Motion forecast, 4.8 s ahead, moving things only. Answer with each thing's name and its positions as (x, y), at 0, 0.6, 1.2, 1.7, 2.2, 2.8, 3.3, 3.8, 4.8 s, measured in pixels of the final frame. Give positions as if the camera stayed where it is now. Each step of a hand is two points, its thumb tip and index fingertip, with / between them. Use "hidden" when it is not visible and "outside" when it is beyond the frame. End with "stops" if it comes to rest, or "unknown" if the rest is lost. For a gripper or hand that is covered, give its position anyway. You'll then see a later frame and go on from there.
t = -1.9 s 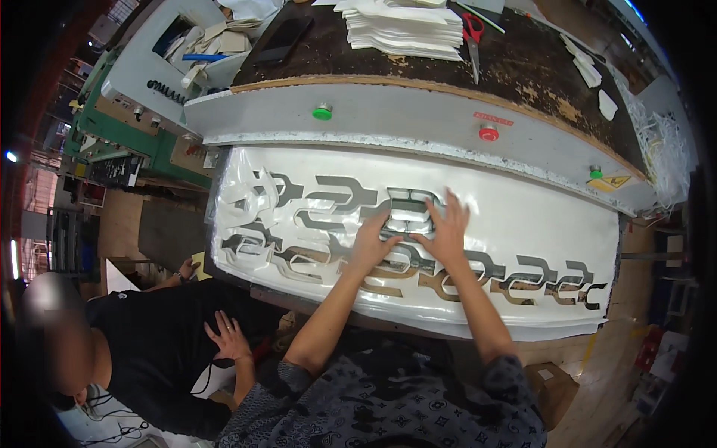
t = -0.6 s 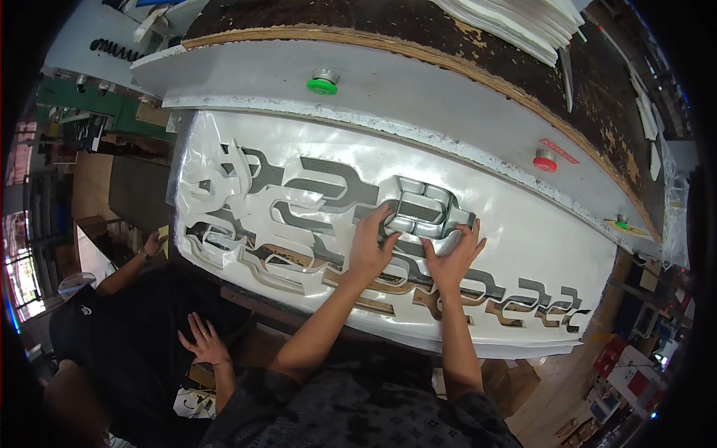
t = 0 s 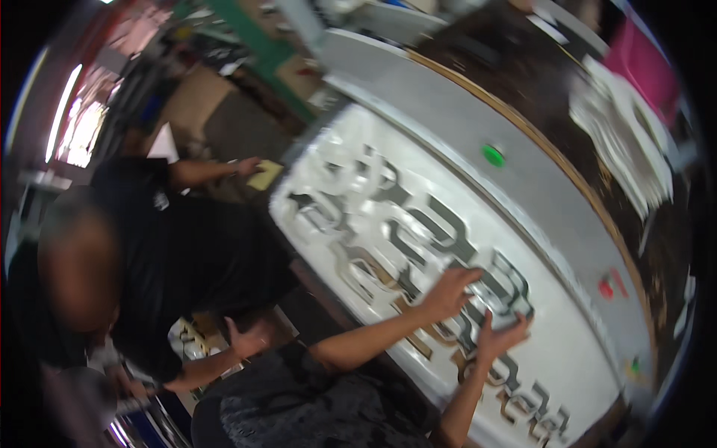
metal cutting die: (501, 288) (500, 276) (513, 274) (499, 277) (489, 278) (494, 276) (495, 279) stops
left hand: (468, 296)/(479, 270) (474, 288)/(480, 262) (491, 279)/(495, 257) (473, 286)/(482, 264) (462, 286)/(469, 266) (464, 288)/(470, 268) (464, 289)/(469, 271) (465, 290)/(476, 265) (473, 290)/(480, 266)
right hand: (490, 310)/(520, 310) (494, 294)/(524, 296) (492, 290)/(528, 281) (493, 301)/(524, 299) (481, 301)/(511, 300) (483, 305)/(511, 302) (485, 306)/(514, 304) (492, 304)/(524, 303) (492, 300)/(529, 305)

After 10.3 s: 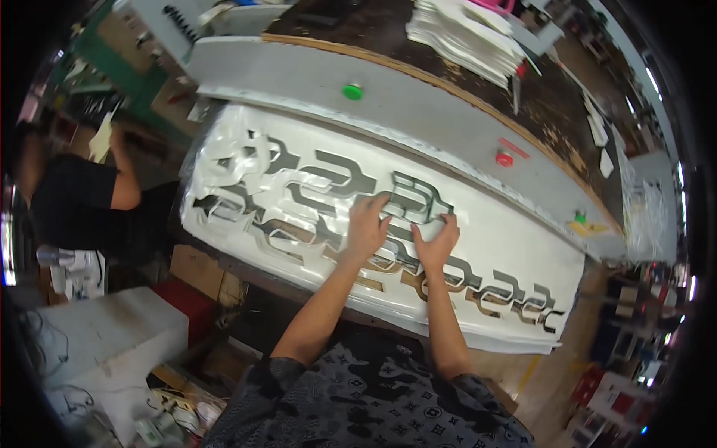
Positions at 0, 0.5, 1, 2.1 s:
white layered sheet material with cutouts: (399, 232) (399, 232) (399, 232) (417, 202)
left hand: (390, 219)/(387, 196) (387, 222)/(383, 196) (386, 224)/(381, 194) (345, 98)/(328, 99)
right hand: (416, 227)/(445, 215) (413, 230)/(442, 219) (413, 234)/(441, 222) (387, 288)/(396, 268)

